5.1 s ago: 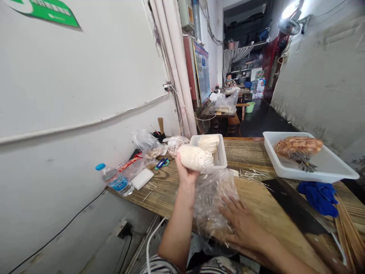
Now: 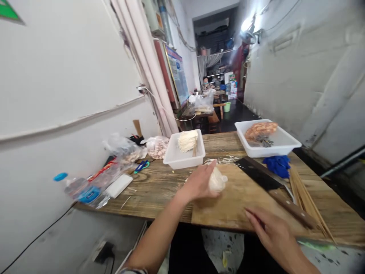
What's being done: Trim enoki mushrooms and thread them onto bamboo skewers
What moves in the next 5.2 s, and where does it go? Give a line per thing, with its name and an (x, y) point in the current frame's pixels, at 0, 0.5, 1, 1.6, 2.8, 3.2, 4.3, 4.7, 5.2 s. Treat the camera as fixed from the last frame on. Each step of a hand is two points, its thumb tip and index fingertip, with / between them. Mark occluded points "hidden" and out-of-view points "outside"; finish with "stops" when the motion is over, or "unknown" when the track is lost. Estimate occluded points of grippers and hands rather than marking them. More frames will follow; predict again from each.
bunch of enoki mushrooms: (216, 181) (223, 184) (221, 180) (223, 179) (225, 177) (226, 176) (229, 174) stops
clear plastic mushroom wrapper: (218, 181) (231, 187) (233, 183) (235, 184) (239, 183) (238, 181) (240, 179) (239, 177) (238, 176)
left hand: (217, 195)/(216, 160) (229, 198)/(239, 170) (219, 193)/(216, 165) (231, 199)/(225, 173) (229, 190)/(230, 169) (230, 187)/(232, 166) (228, 187)/(232, 163) (228, 187)/(232, 162) (235, 176)/(234, 161)
right hand: (249, 215)/(243, 207) (239, 191)/(236, 187) (245, 186)/(242, 186) (249, 190)/(247, 185) (243, 192)/(243, 193) (241, 190)/(242, 193) (252, 188)/(249, 187) (243, 191)/(238, 188) (252, 193)/(247, 190)

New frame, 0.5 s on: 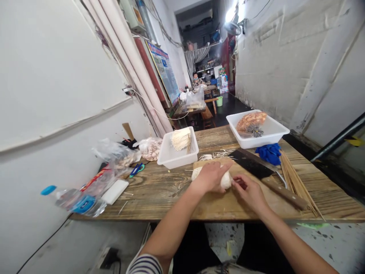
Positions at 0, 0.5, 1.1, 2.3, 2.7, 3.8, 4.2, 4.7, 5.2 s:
bunch of enoki mushrooms: (217, 178) (214, 174) (217, 173) (219, 171) (220, 170) (222, 168) (223, 166) (221, 167) (215, 169)
clear plastic mushroom wrapper: (225, 180) (226, 176) (229, 177) (232, 176) (231, 173) (233, 171) (232, 169) (231, 169) (223, 169)
left hand: (224, 191)/(232, 162) (214, 187)/(209, 161) (225, 191)/(218, 167) (223, 183)/(222, 163) (224, 180)/(225, 159) (223, 180)/(225, 156) (223, 180)/(225, 155) (228, 169)/(226, 154) (215, 173)/(208, 159)
right hand: (233, 183)/(230, 180) (238, 178)/(236, 178) (241, 181)/(240, 176) (236, 183)/(237, 184) (234, 182)/(236, 184) (245, 178)/(242, 177) (237, 182)/(232, 180) (245, 183)/(240, 181) (232, 160)/(231, 160)

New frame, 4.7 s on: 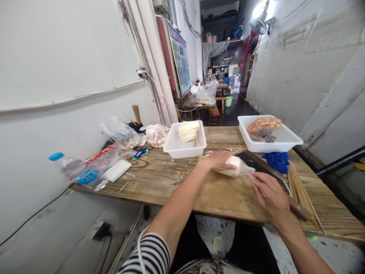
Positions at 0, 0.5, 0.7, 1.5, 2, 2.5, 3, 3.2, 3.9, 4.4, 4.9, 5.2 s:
bunch of enoki mushrooms: (228, 164) (225, 165) (225, 166) (216, 170) (214, 170) (216, 171) (216, 170) (219, 171) (222, 174) stops
clear plastic mushroom wrapper: (240, 168) (233, 166) (232, 167) (216, 169) (214, 169) (216, 170) (216, 170) (219, 171) (222, 170) (224, 169) (223, 162) (219, 164)
left hand: (236, 168)/(235, 154) (223, 169)/(219, 154) (217, 169)/(216, 167) (208, 171)/(208, 170) (200, 171)/(203, 171) (200, 169)/(203, 167) (199, 169)/(204, 167) (199, 168)/(203, 166) (200, 160)/(204, 160) (201, 155)/(203, 154) (201, 149)/(204, 147) (205, 148)/(209, 146)
right hand: (253, 184)/(248, 181) (246, 160)/(243, 159) (246, 159)/(244, 160) (220, 161)/(220, 166) (218, 164)/(218, 168) (219, 164)/(217, 169) (223, 175)/(219, 170) (230, 170)/(227, 174) (237, 165)/(234, 170) (240, 161)/(237, 168) (239, 154)/(235, 156) (223, 166)/(224, 161)

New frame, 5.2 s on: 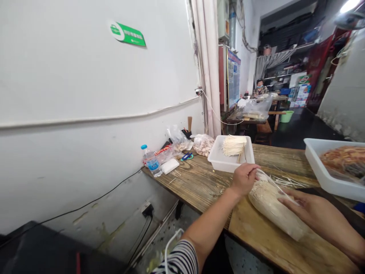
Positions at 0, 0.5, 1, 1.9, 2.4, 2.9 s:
bunch of enoki mushrooms: (274, 206) (277, 213) (277, 210) (273, 207) (275, 211) (274, 213)
clear plastic mushroom wrapper: (273, 194) (272, 187) (276, 187) (268, 186) (272, 182) (274, 187)
left hand: (255, 169)/(260, 168) (258, 173)/(263, 168) (289, 228)/(283, 198) (295, 247)/(287, 214) (294, 249)/(287, 217) (290, 247)/(280, 220)
right hand: (279, 198)/(279, 192) (278, 178)/(277, 182) (269, 172)/(267, 178) (250, 163)/(250, 166) (258, 162)/(259, 166) (260, 170)/(262, 173)

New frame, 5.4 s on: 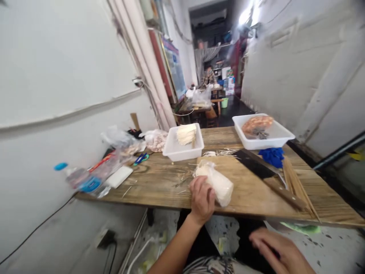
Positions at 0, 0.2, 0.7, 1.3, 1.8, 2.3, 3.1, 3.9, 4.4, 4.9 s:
clear plastic mushroom wrapper: (217, 180) (213, 181) (214, 180) (228, 183) (230, 184) (225, 178) (232, 178) (235, 170) (232, 153) (226, 144)
left hand: (211, 190)/(212, 189) (209, 191)/(210, 190) (210, 192)/(210, 183) (213, 190)/(214, 178) (207, 196)/(207, 186) (201, 196)/(191, 187) (215, 174)/(222, 174) (209, 171)/(217, 173) (213, 181)/(220, 181) (210, 182)/(219, 182)
right hand: (254, 234)/(247, 229) (220, 199)/(220, 193) (217, 195)/(218, 199) (241, 183)/(241, 182) (239, 179)/(232, 174) (221, 175)/(224, 180) (232, 168)/(227, 171) (242, 169)/(248, 174) (240, 133)/(237, 136) (232, 122)/(231, 124)

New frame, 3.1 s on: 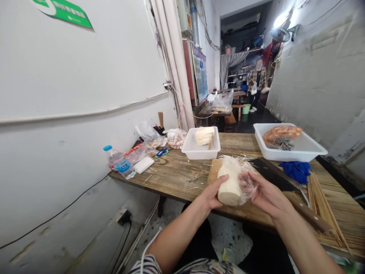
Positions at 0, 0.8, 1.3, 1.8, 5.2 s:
bunch of enoki mushrooms: (230, 182) (229, 179) (232, 188) (229, 188) (211, 178)
clear plastic mushroom wrapper: (246, 180) (250, 174) (249, 158) (244, 149) hidden
left hand: (229, 175)/(236, 177) (223, 172)/(231, 176) (226, 182)/(233, 183) (224, 182)/(232, 185) unknown
right hand: (247, 171)/(242, 174) (258, 173)/(264, 181) (259, 139)/(256, 142) (252, 128)/(250, 130) unknown

